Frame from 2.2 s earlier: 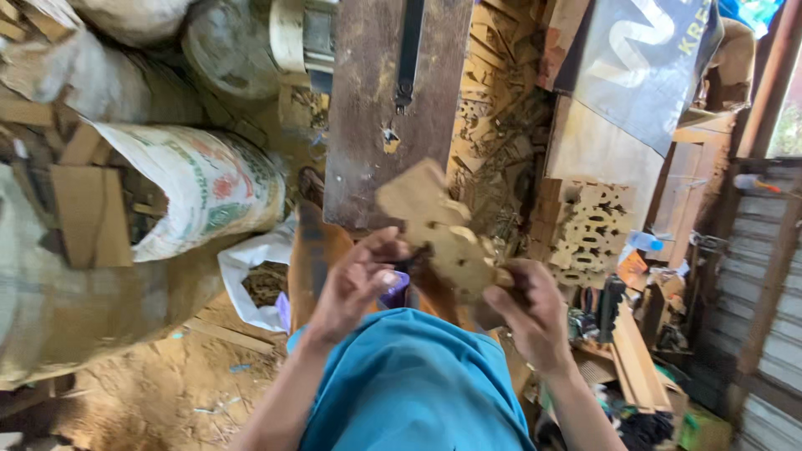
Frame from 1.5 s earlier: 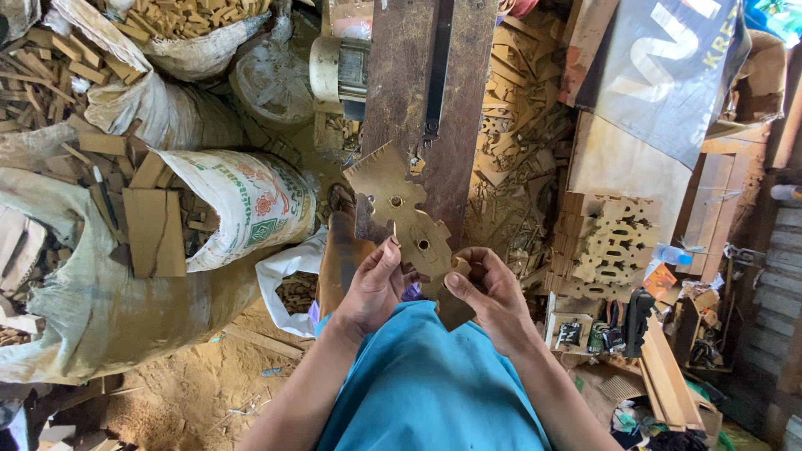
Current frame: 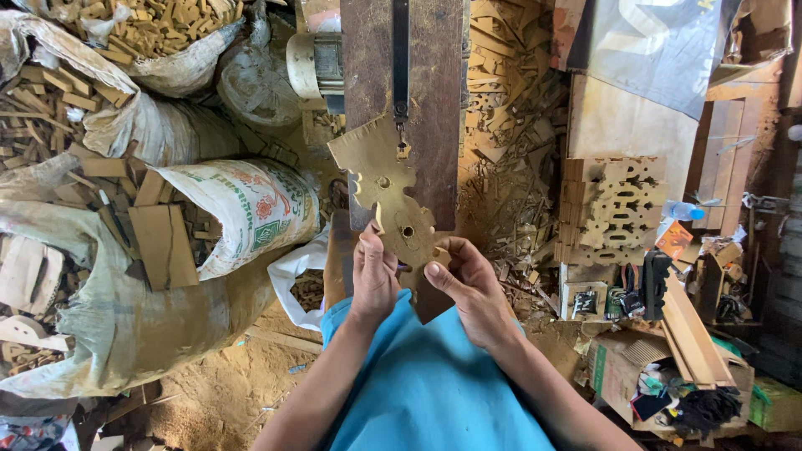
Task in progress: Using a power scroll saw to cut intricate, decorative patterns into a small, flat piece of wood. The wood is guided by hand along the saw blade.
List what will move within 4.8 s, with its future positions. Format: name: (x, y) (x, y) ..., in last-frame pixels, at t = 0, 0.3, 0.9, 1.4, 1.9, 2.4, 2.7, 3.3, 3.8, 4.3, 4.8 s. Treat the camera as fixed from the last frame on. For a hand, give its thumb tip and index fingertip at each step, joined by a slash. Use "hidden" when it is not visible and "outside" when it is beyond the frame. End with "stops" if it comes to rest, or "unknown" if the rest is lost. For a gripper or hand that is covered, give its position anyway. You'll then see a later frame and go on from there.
flat carved wooden piece with drilled holes: (399, 215) (429, 207) (538, 207) (506, 207) (399, 183) (392, 153) (386, 147) (389, 132) (396, 134) (394, 119) (388, 119)
left hand: (366, 246)/(381, 234) (384, 241)/(409, 236) (537, 234)/(538, 223) (482, 211)/(483, 218) (389, 177)/(394, 146) (404, 172)/(403, 178) (402, 166)/(407, 161) (334, 150)/(345, 153) (465, 68)/(473, 73) (464, 88)/(460, 86) (464, 94)/(463, 86)
right hand: (422, 269)/(427, 254) (467, 268)/(445, 237) (582, 272)/(507, 257) (540, 272)/(496, 262) (424, 240)/(435, 190) (412, 208)/(423, 160) (407, 204)/(417, 156) (407, 187)/(421, 152) (398, 169)/(421, 153) (401, 154)/(408, 136) (408, 151)/(421, 141)

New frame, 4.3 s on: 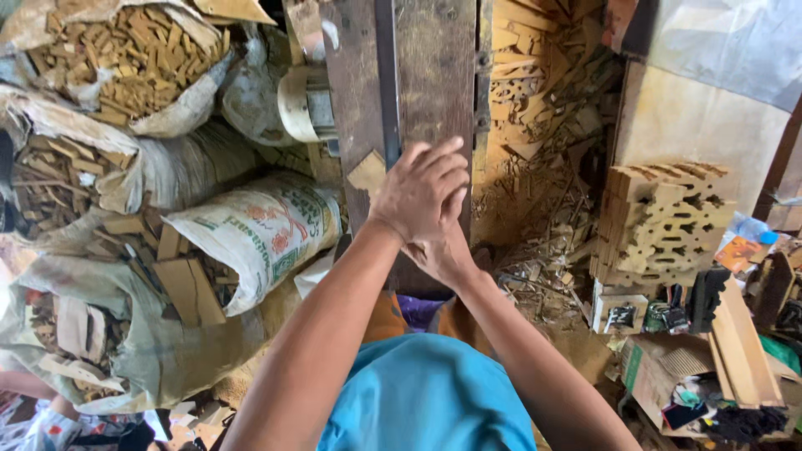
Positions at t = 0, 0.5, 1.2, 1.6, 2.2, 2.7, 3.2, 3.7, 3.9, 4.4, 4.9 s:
flat carved wooden piece with drilled holes: (391, 200) (386, 193) (401, 226) (403, 225) (407, 220) (402, 219) (397, 228) stops
left hand: (464, 194)/(461, 187) (464, 204)/(463, 189) (354, 238)/(354, 237) (338, 247)/(335, 234) (362, 220)/(367, 220) (357, 236)/(356, 230) (381, 281)/(375, 262) (380, 278)/(375, 260) (381, 277)/(376, 260) (392, 281)/(385, 263) (400, 279)/(394, 268)
right hand: (399, 241)/(407, 220) (409, 228)/(423, 217) (465, 221)/(452, 210) (406, 219)/(413, 184) (405, 215)/(416, 177) (406, 211)/(419, 174) (411, 204)/(429, 169) (411, 201)/(423, 168) (411, 202)/(425, 169) (404, 209)/(411, 176) (394, 214)/(397, 185)

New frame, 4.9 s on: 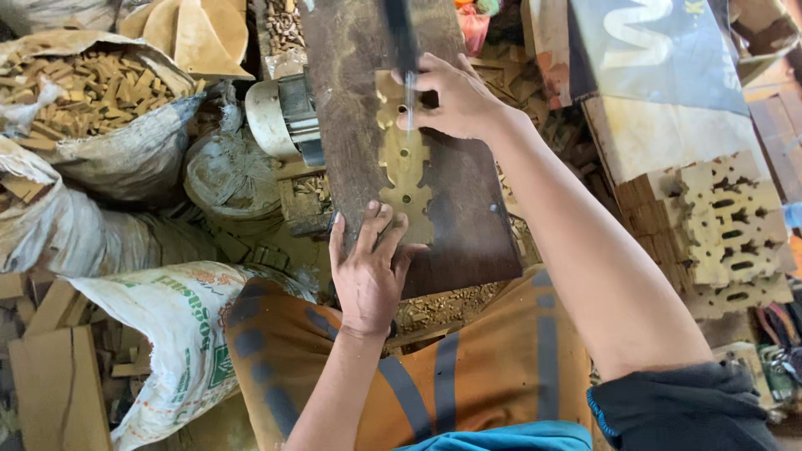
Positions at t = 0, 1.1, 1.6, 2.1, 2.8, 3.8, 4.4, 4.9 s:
left hand: (418, 248)/(406, 227) (422, 242)/(412, 222) (431, 239)/(414, 220) (453, 231)/(430, 216) (467, 221)/(440, 208) (313, 168)/(345, 124) (298, 189)/(330, 150) (291, 200)/(326, 187)
right hand: (397, 131)/(394, 102) (394, 125)/(393, 100) (392, 124)/(385, 85) (381, 122)/(380, 67) (406, 112)/(409, 77) (440, 220)/(443, 172) (455, 204)/(445, 162) (464, 182)/(444, 149)

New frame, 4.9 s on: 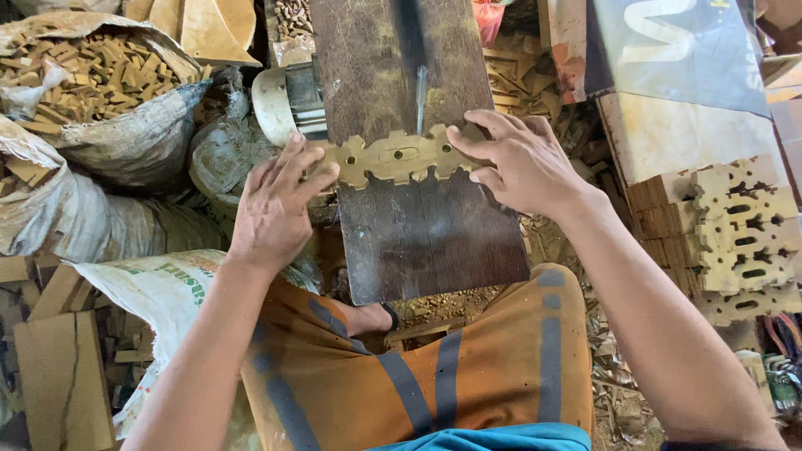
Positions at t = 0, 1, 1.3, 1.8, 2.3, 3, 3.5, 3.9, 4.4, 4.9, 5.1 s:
flat carved wooden piece with drilled holes: (399, 155) (404, 166) (405, 166) (408, 168) (411, 168) (412, 168) (413, 164) (414, 163) stops
left hand: (296, 194)/(332, 182) (355, 248)/(359, 224) (369, 261)/(370, 231) (399, 269)/(391, 239) (429, 268)/(415, 242) (443, 264)/(426, 241) (450, 260)/(432, 237) (452, 258)/(437, 237) (449, 254)/(438, 234) stops
right hand: (474, 181)/(455, 147) (447, 136)/(427, 118) (439, 127)/(421, 116) (431, 120)/(409, 108) (420, 116)/(404, 104) (410, 111)/(394, 103) (407, 105)/(394, 110) (407, 104)/(391, 105) (402, 100)/(396, 112) (403, 116)/(392, 105) (401, 115)/(391, 107)

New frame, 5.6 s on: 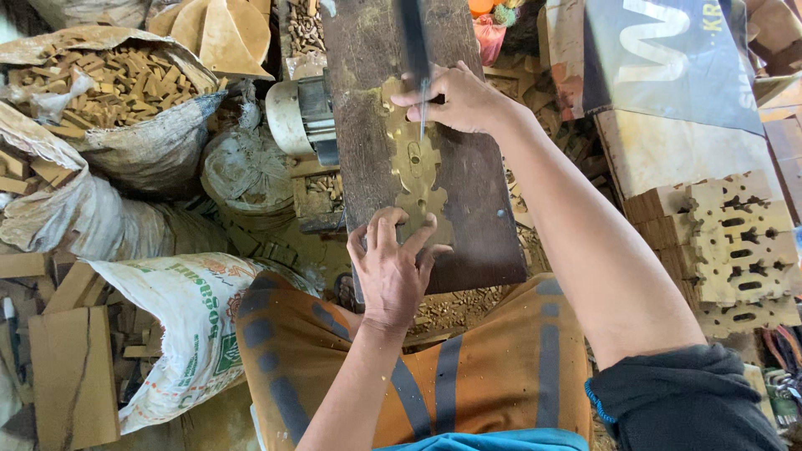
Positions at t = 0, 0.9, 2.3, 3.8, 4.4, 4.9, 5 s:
left hand: (448, 248)/(434, 229) (449, 243)/(433, 225) (452, 238)/(434, 222) (352, 179)/(378, 161) (327, 173)/(356, 134) (317, 190)/(347, 161) (311, 194)/(347, 168)
right hand: (408, 121)/(395, 112) (408, 120)/(395, 110) (410, 111)/(395, 98) (424, 227)/(448, 179) (449, 216)/(452, 169) (460, 200)/(452, 167) (462, 195)/(455, 168)

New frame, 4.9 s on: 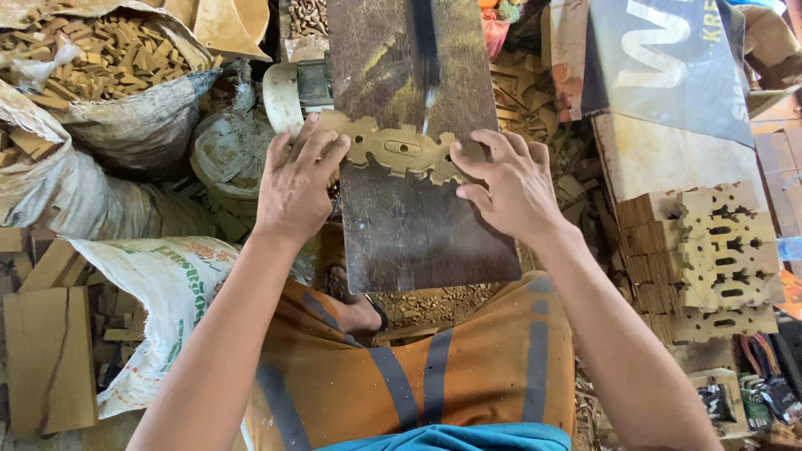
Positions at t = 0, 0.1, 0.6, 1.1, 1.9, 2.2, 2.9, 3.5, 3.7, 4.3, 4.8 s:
flat carved wooden piece with drilled holes: (403, 149) (403, 148) (402, 157) (404, 162) (409, 163) (411, 165) (413, 163) (418, 162) (418, 161) stops
left hand: (313, 178)/(346, 150) (308, 182)/(345, 157) (305, 195)/(352, 186) (342, 227)/(355, 207) (380, 257)/(381, 230) (392, 261)/(394, 235) (417, 257)/(412, 236) (444, 256)/(433, 233) (448, 254)/(437, 232) (452, 249)/(441, 229) (450, 246)/(440, 226)
right hand: (460, 196)/(453, 162) (462, 190)/(456, 163) (467, 174)/(454, 150) (460, 159)/(439, 138) (437, 127)/(424, 119) (434, 124)/(419, 117) (428, 117)/(410, 107) (419, 115)/(405, 113) (415, 116)/(403, 112) (407, 108)/(409, 115) (409, 108)/(402, 106)

